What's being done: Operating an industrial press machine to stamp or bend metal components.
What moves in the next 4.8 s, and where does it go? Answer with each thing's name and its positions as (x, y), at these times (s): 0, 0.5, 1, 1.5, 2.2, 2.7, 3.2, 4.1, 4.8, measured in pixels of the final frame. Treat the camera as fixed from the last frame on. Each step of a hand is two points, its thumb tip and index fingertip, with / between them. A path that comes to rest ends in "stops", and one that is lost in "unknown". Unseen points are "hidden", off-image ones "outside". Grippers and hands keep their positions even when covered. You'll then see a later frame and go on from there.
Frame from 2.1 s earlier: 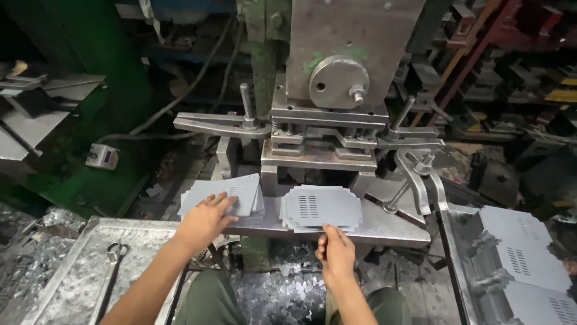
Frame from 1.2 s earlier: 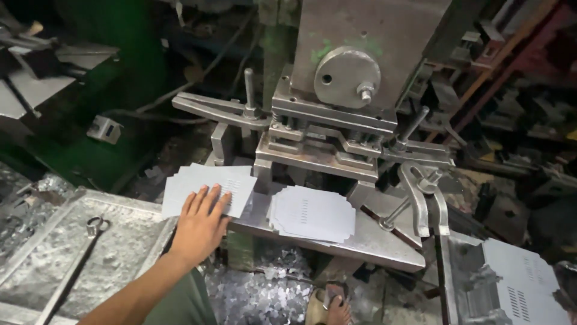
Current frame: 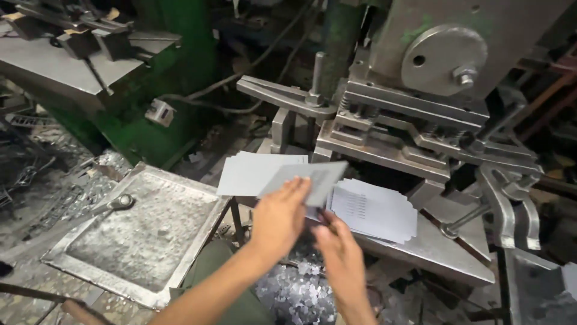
gray slotted metal plate: (302, 182) (386, 162) (388, 146) (394, 141) (393, 136) (392, 137) (374, 220) (382, 160) (394, 147)
left hand: (297, 211)/(305, 178) (284, 216)/(276, 177) (281, 224)/(278, 177) (279, 222)/(277, 175) (277, 221)/(277, 174) (274, 221)/(275, 174) (326, 192)/(352, 168) (332, 167)/(340, 147) (289, 226)/(294, 177)
right hand: (324, 234)/(322, 216) (410, 182)/(410, 182) (389, 156)/(383, 155) (383, 143)/(378, 139) (389, 142)/(385, 142) (392, 143)/(388, 143) (408, 209)/(407, 217) (391, 167)/(394, 181) (386, 150)/(384, 155)

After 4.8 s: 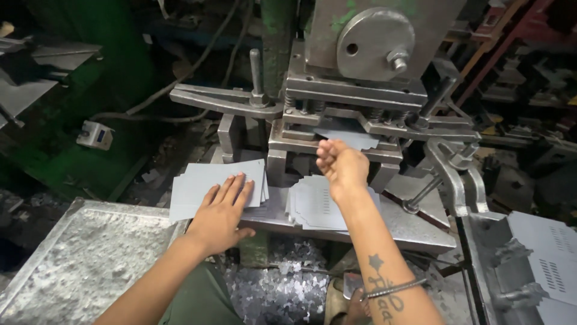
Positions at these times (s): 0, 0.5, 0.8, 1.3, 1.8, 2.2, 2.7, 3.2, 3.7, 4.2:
gray slotted metal plate: (343, 135) (342, 129) (342, 125) (340, 125) (343, 126) (342, 124) (341, 147) (324, 201) stops
gray slotted metal plate: (225, 184) (225, 184) (225, 184) (225, 184) (225, 184) (225, 184) (221, 182) (249, 159) (320, 190) (336, 130)
left hand: (252, 234)/(249, 183) (252, 237)/(250, 182) (253, 237)/(250, 182) (252, 236)/(250, 182) (249, 233)/(249, 180) (257, 216)/(246, 180) (248, 214)/(248, 183) (250, 183)/(248, 157) (268, 194)/(265, 175) (245, 201)/(233, 180)
right hand: (335, 140)/(334, 145) (339, 143)/(334, 143) (335, 134)/(325, 136) (337, 131)/(331, 134) (340, 131)/(333, 131) (337, 132)/(331, 130) (345, 156)/(345, 169) (314, 233)/(309, 230) (314, 215)/(316, 206) (342, 148)/(336, 147)

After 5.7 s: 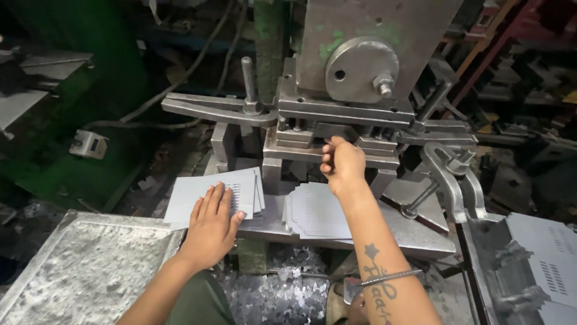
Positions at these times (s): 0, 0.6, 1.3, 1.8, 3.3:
gray slotted metal plate: (334, 135) (324, 229) (327, 147) (336, 132) (338, 190)
left hand: (239, 216)/(227, 191) (263, 184)/(274, 193) (291, 160)/(295, 164) (241, 184)/(247, 183) (237, 190)/(245, 189)
right hand: (336, 139)/(331, 140) (354, 214)/(344, 217) (333, 158)/(325, 162) (324, 139)/(319, 140) (338, 218)/(336, 223)

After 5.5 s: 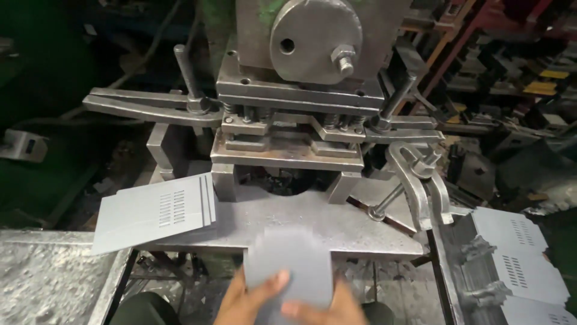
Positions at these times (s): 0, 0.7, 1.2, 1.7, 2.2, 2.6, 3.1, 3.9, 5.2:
stack of notched metal plates: (288, 271) (285, 215) (289, 210) (303, 215) (307, 211) (308, 215) (307, 216) (308, 210) (310, 210)
left hand: (281, 280)/(272, 255) (289, 236)/(256, 186) (295, 226)/(266, 177) (296, 233)/(281, 191) (288, 234)/(259, 182) (293, 235)/(279, 196) (293, 234)/(276, 199) (300, 232)/(263, 181) (292, 233)/(263, 181)
right hand: (290, 312)/(303, 258) (298, 234)/(308, 196) (302, 235)/(303, 180) (325, 237)/(340, 190) (323, 239)/(346, 195) (319, 237)/(347, 202) (322, 236)/(346, 203) (316, 236)/(348, 198) (321, 240)/(347, 203)

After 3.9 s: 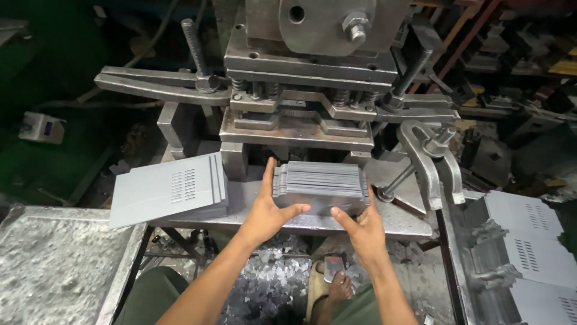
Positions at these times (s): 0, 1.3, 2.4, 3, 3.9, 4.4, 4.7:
stack of notched metal plates: (320, 187) (322, 188) (307, 240) (290, 231) (307, 203) stops
left hand: (311, 209)/(275, 159) (304, 211)/(275, 159) (288, 244)/(272, 220) (279, 248)/(275, 263) (287, 171)/(279, 173) (301, 159)/(296, 169) (294, 158)/(293, 169)
right hand: (327, 215)/(361, 178) (333, 219)/(359, 182) (333, 243)/(354, 218) (325, 188)/(322, 173) (359, 215)/(351, 208) (350, 168)/(333, 171) (359, 185)/(335, 185)

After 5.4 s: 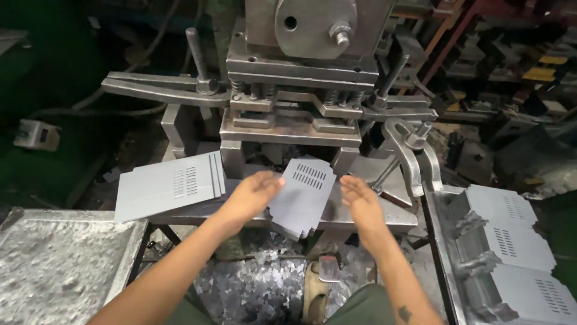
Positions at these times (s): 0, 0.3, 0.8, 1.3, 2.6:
left hand: (282, 181)/(274, 181) (266, 211)/(272, 225) (281, 202)/(295, 201) (269, 190)/(273, 196) (277, 221)/(285, 230)
right hand: (345, 194)/(344, 177) (346, 189)/(335, 174) (349, 191)/(339, 177) (339, 228)/(336, 214) (344, 198)/(335, 176)

